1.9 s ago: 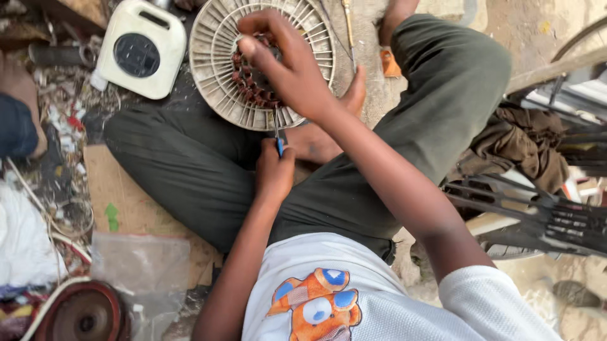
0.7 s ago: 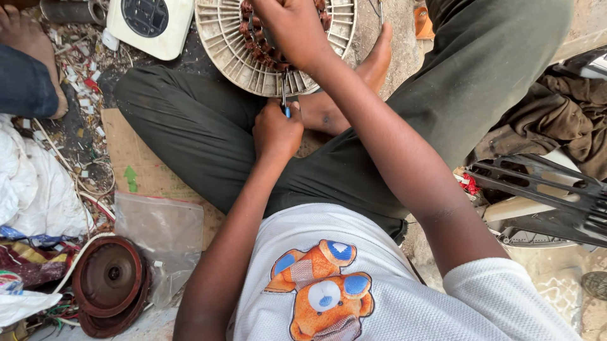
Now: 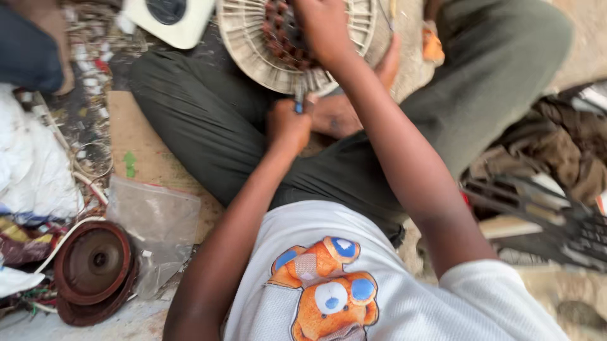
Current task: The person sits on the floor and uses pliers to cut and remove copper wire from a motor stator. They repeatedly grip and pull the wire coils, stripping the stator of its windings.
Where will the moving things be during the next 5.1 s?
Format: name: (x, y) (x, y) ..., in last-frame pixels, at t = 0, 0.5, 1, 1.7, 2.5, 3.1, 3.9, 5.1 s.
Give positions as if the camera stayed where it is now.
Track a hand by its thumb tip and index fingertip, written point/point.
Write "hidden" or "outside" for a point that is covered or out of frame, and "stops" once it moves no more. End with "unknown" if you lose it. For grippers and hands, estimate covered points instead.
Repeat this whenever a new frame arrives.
blue-handled pliers: (299, 100) (296, 104) (300, 96) (314, 98) (321, 98) (318, 96) (327, 83) (321, 85)
motor stator with copper coils: (298, 32) (302, 27) (291, 19) (291, 19) (294, 24) (296, 28) (294, 15) (294, 16)
left hand: (313, 93)/(302, 116) (292, 93)/(308, 105) (293, 96)/(311, 114) (301, 100)/(314, 109) unknown
right hand: outside/(294, 4) (324, 30)/(333, 30) (296, 103)/(304, 100) (311, 111)/(311, 94) (308, 95)/(319, 112) (304, 93)/(316, 110) (325, 91)/(333, 90) (319, 90)/(311, 93)

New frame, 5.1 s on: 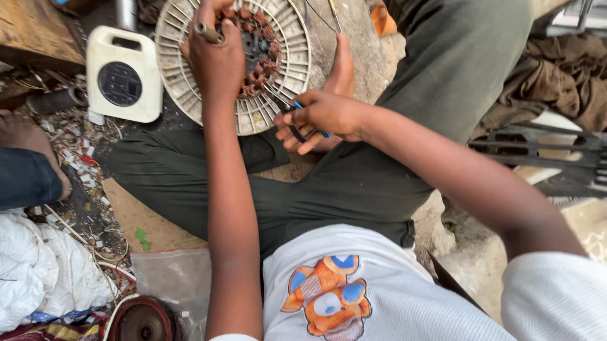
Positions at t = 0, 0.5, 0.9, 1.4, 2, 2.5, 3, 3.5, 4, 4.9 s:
blue-handled pliers: (289, 106) (289, 102) (291, 100) (291, 100) (293, 98) (293, 103) (298, 152) (285, 126) (294, 111) (292, 94)
right hand: (289, 112)/(283, 115) (292, 104)/(288, 104) (277, 103)/(296, 114) (289, 111)/(297, 115) (285, 106)/(295, 106) (293, 116)/(309, 109) (298, 153)/(299, 130) (287, 129)/(277, 128) (290, 113)/(289, 108) (292, 99)/(302, 102)

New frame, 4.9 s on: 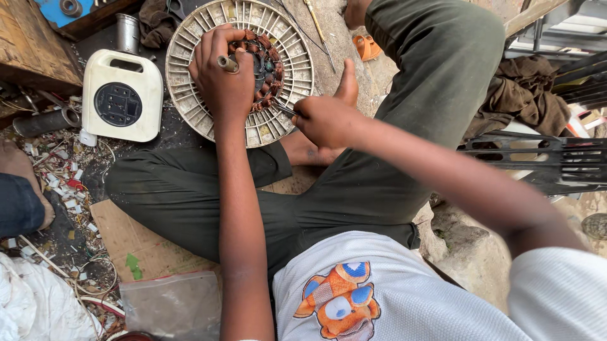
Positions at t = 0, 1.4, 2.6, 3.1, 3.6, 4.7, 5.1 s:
blue-handled pliers: (292, 114) (280, 101) (291, 110) (290, 109) (289, 105) (292, 107) (287, 113)
right hand: (293, 118)/(301, 122) (298, 113)/(301, 113) (283, 119)/(289, 114) (282, 121)/(289, 123) (279, 119)/(296, 128) (290, 119)/(311, 121) (288, 112)/(288, 121)

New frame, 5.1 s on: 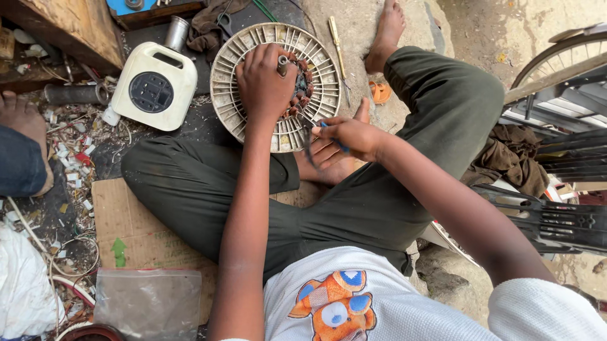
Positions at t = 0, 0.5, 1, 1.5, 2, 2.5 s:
blue-handled pliers: (314, 128) (319, 125) (315, 129) (306, 138) (325, 131) (314, 135)
right hand: (316, 127)/(312, 136) (304, 132)/(320, 147) (313, 139)/(322, 148) (306, 143)/(316, 143) (322, 135)/(326, 140) (317, 138)/(321, 149)

